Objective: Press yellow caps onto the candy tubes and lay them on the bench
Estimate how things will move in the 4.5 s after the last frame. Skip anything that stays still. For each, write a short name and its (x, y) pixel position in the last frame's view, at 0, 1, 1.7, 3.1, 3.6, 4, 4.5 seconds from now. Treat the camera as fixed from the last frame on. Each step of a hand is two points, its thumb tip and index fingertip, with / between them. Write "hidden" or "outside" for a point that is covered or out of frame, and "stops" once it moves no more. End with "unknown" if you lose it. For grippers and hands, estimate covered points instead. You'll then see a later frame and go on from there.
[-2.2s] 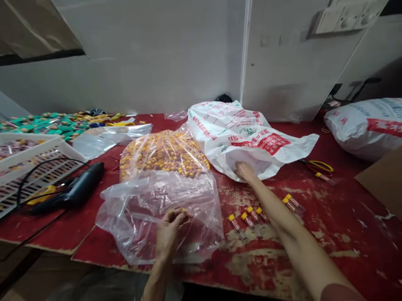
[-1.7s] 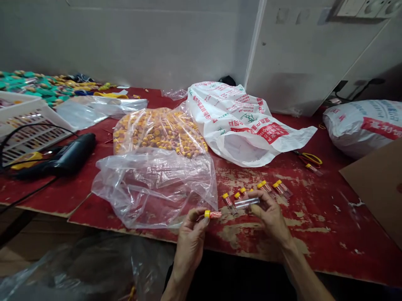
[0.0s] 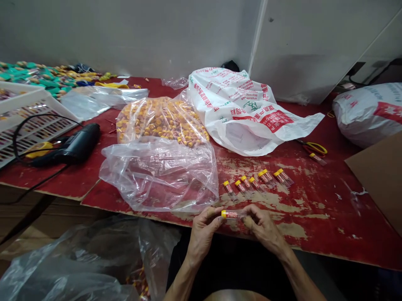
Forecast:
yellow cap with candy insert: (224, 214) (226, 214) (237, 171) (242, 179) (239, 195) (235, 204) (230, 209)
clear candy tube: (236, 215) (238, 214) (244, 176) (263, 196) (252, 203) (244, 208) (230, 217)
left hand: (225, 218)/(225, 211) (229, 217)/(228, 208) (194, 194)/(194, 191) (251, 183)/(245, 175) (240, 197)/(240, 191) (234, 204)/(235, 199) (220, 214)/(222, 206)
right hand: (243, 215)/(243, 219) (249, 209)/(251, 223) (278, 188)/(273, 193) (274, 204)/(270, 199) (259, 210)/(257, 203) (253, 212)/(250, 207) unknown

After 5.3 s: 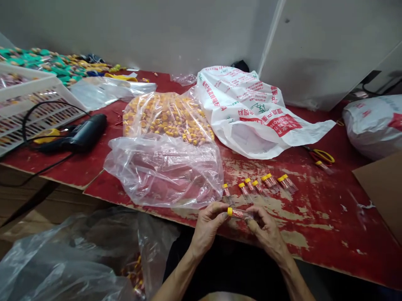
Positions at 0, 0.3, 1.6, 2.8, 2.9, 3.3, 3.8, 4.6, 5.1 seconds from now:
yellow cap with candy insert: (231, 212) (230, 209) (228, 210) (262, 184) (262, 184) hidden hidden hidden hidden
clear candy tube: (242, 215) (243, 211) (241, 213) (268, 190) (268, 190) hidden hidden hidden hidden
yellow cap with candy insert: hidden hidden hidden hidden hidden hidden hidden (201, 203) (216, 210)
right hand: (246, 216)/(244, 214) (249, 215)/(246, 211) (245, 214)/(242, 213) (273, 203)/(273, 191) (273, 203)/(272, 191) (264, 164)/(259, 162) (242, 143)/(242, 143) (233, 219)/(228, 206) (234, 220)/(227, 209)

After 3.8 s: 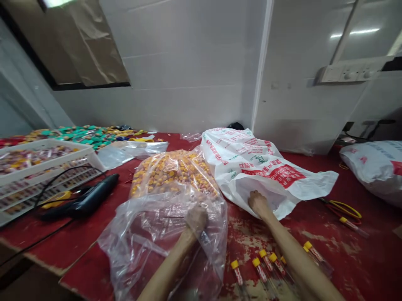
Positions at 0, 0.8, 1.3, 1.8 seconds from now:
left hand: (208, 203)/(206, 202) outside/(213, 299) outside outside
right hand: (252, 198)/(251, 197) outside outside outside

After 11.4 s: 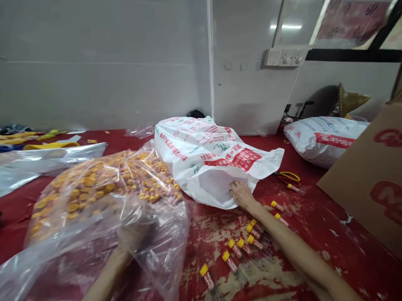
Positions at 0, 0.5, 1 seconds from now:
right hand: (232, 190)/(231, 188) (228, 184)/(229, 179) (235, 236)/(238, 223)

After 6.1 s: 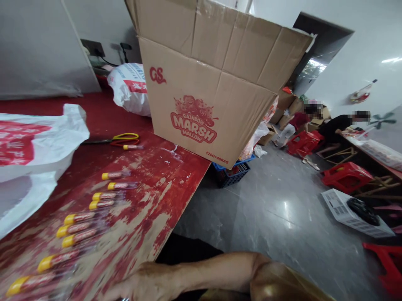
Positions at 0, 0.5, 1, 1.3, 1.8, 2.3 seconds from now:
yellow cap with candy insert: hidden outside outside outside (114, 276) hidden

